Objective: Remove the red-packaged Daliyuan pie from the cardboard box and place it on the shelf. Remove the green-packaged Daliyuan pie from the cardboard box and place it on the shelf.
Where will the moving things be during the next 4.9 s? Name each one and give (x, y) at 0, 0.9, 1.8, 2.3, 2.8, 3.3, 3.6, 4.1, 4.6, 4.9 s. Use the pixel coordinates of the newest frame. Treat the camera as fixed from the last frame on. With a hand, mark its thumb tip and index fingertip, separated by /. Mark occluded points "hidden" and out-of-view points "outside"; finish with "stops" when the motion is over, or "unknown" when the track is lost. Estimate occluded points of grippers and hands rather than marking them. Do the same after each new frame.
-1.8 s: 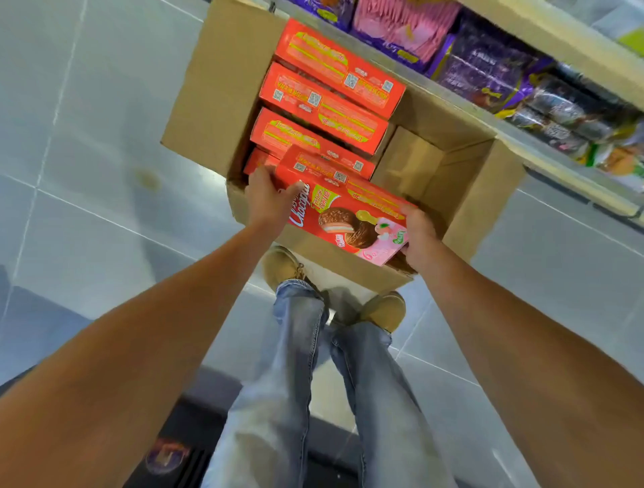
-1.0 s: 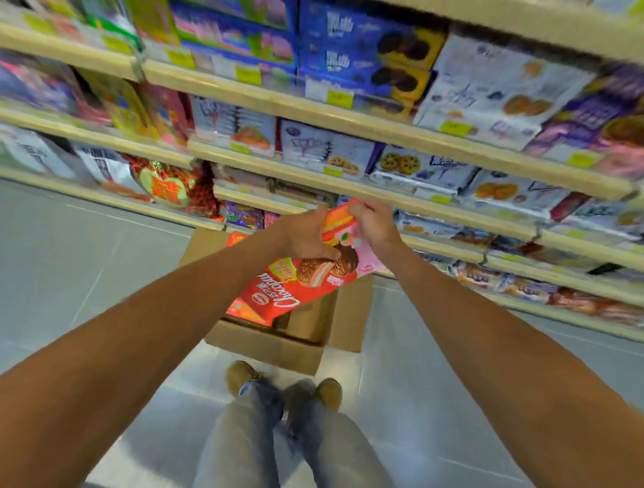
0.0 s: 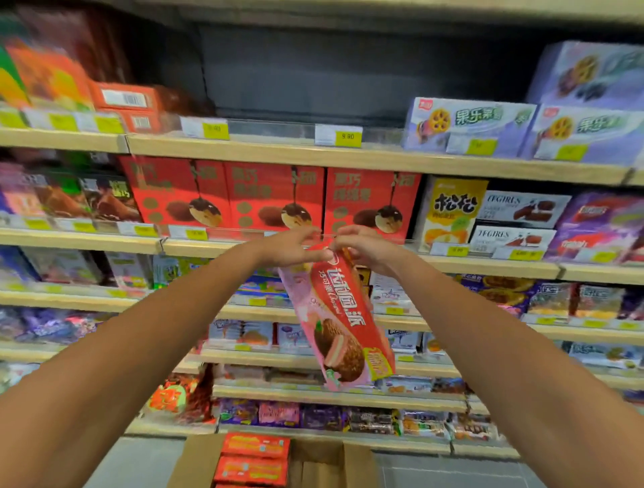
red and pink Daliyuan pie box: (337, 314) (245, 92) (218, 107) stops
left hand: (335, 256)/(323, 233) (184, 61)/(195, 95) (174, 101)/(156, 64) (197, 164)/(207, 164) (228, 376)/(227, 374) outside/(233, 487) outside/(245, 485) outside outside outside
right hand: (326, 251)/(330, 241) (298, 97)/(325, 96) (264, 105)/(270, 95) (258, 162)/(247, 160) (273, 354)/(264, 358) (277, 486)/outside outside outside outside outside

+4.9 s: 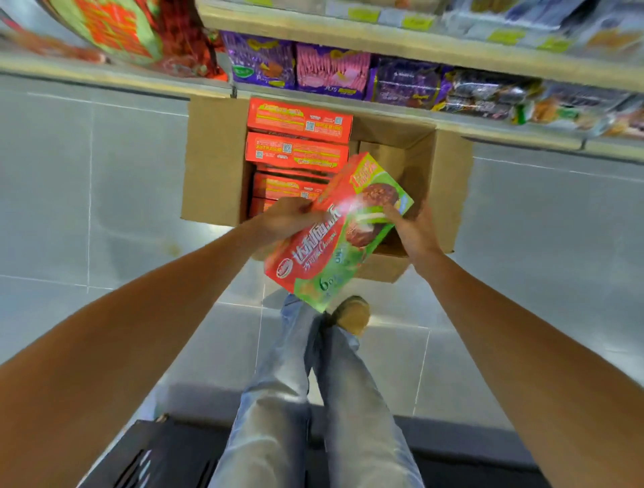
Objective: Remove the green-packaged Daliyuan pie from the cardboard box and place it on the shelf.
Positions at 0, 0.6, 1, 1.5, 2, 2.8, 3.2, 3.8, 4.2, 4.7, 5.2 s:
red and green Daliyuan pie box: (338, 231) (415, 265) hidden hidden hidden hidden hidden hidden hidden hidden hidden
left hand: (330, 218)/(327, 217) (415, 267)/(406, 248) unknown
right hand: (379, 201)/(407, 201) (502, 225)/(483, 223) unknown

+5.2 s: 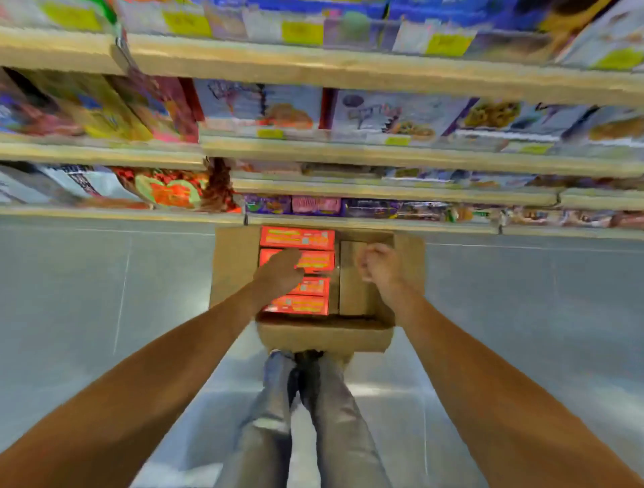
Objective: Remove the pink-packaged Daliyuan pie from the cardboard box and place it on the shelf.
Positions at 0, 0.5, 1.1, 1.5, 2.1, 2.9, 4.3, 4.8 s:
red and pink Daliyuan pie box: (304, 261) (296, 258) (301, 275) (312, 308) (297, 266) (307, 109) hidden hidden
left hand: (300, 267)/(298, 258) (296, 269)/(291, 251) (299, 281)/(293, 260) (304, 290)/(298, 295) (339, 284)/(327, 235) outside unknown
right hand: (369, 259)/(361, 257) (315, 265)/(319, 253) (320, 277)/(325, 259) (331, 282)/(332, 289) (375, 221)/(361, 256) outside unknown

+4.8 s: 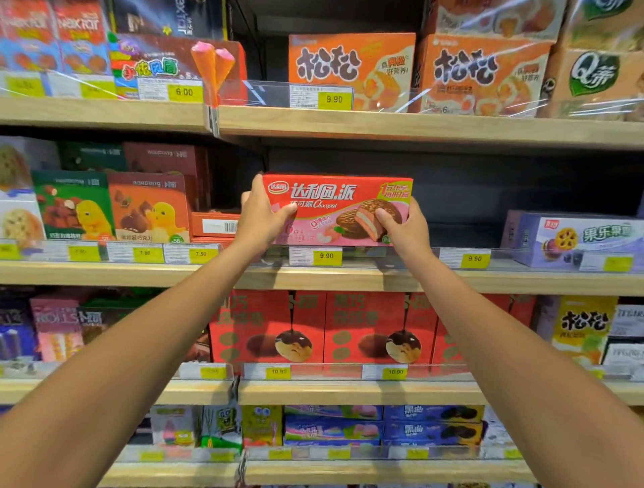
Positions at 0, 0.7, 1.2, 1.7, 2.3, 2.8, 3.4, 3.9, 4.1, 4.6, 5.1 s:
red and pink Daliyuan pie box: (337, 210) (331, 232) (331, 231) (331, 231) (331, 231) (331, 231) (331, 231) (331, 231) (331, 231) (331, 231) hidden
red and pink Daliyuan pie box: outside outside outside outside outside outside outside outside outside (341, 331) (334, 216)
left hand: (294, 204)/(267, 176) (281, 241)/(266, 215) (335, 393)/(340, 389) outside outside outside outside outside (302, 446)/(297, 450) (286, 293)/(278, 293) (276, 209)/(259, 205)
right hand: (379, 208)/(391, 198) (379, 242)/(386, 228) (386, 389)/(372, 386) outside outside outside outside (401, 484)/outside (400, 425)/(406, 435) (406, 272)/(399, 303) (385, 216)/(400, 212)

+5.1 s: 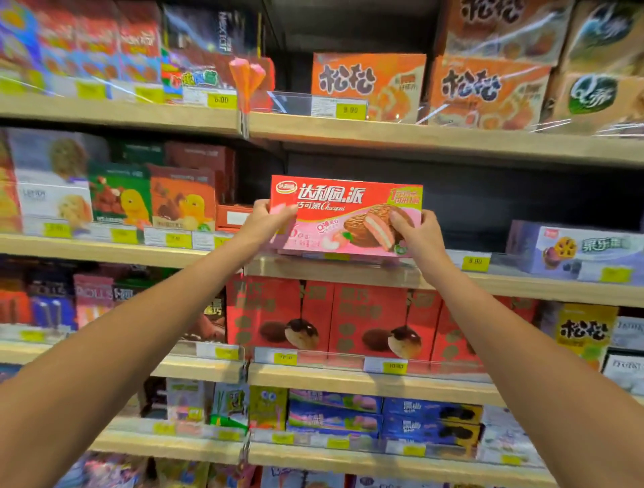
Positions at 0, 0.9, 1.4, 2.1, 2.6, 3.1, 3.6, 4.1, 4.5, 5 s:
red and pink Daliyuan pie box: (346, 216) (345, 211) (343, 230) hidden hidden hidden hidden hidden hidden hidden
left hand: (294, 205)/(279, 202) (299, 213)/(288, 200) (294, 241)/(286, 223) (324, 487)/outside outside outside outside outside outside outside/(390, 486)
right hand: (392, 216)/(407, 214) (383, 210)/(395, 208) (387, 243)/(388, 233) (386, 485)/outside outside outside outside outside outside (435, 478)/outside

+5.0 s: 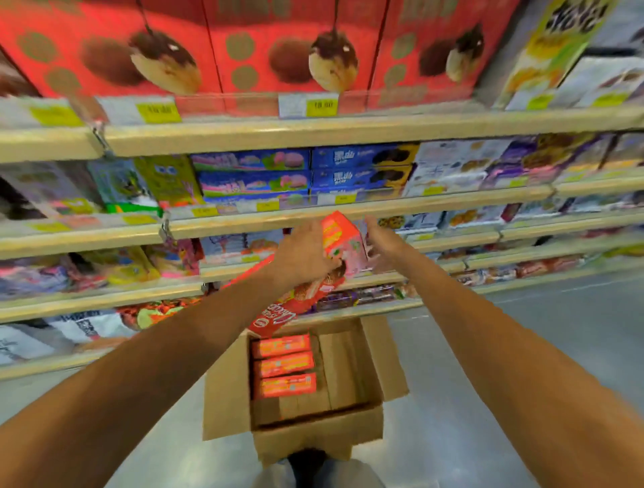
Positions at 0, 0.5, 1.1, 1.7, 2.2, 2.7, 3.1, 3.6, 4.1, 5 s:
red and pink Daliyuan pie box: (300, 277) (335, 226) (388, 126) outside outside outside outside outside outside hidden
left hand: (342, 256)/(318, 228) (327, 164)/(323, 125) outside unknown
right hand: (362, 213)/(354, 249) (354, 137)/(379, 139) outside outside outside outside outside outside (339, 151)/(336, 168) (310, 381)/(307, 377)

